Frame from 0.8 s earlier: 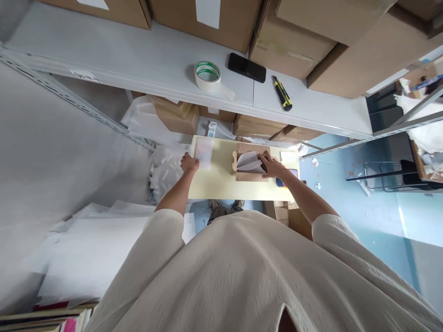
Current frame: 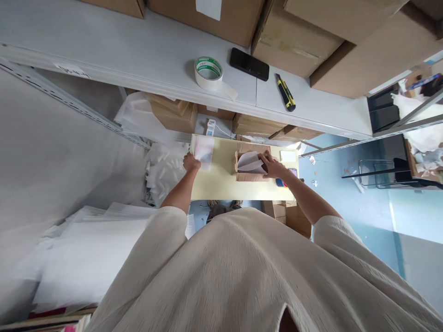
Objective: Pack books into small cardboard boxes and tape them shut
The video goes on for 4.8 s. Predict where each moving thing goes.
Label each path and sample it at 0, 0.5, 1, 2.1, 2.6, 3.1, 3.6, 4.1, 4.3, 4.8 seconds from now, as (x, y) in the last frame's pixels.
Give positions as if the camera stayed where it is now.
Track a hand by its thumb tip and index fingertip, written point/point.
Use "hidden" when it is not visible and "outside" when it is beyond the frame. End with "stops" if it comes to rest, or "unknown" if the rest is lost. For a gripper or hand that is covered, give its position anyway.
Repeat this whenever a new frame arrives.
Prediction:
folded white packing sheets: (204, 153) (205, 143) (255, 156) (252, 165) (252, 165) (252, 165) hidden hidden hidden hidden
left hand: (198, 162)/(193, 156) (203, 157)/(199, 153) (243, 161)/(244, 155) (237, 167)/(233, 160) (244, 180)/(242, 161) (244, 174)/(243, 160) (245, 163)/(247, 146) (242, 164)/(246, 159) (244, 168)/(247, 161) (248, 170)/(247, 162)
right hand: (262, 179)/(259, 154) (262, 178)/(258, 153) (262, 177)/(262, 153) (280, 159)/(274, 158) unknown

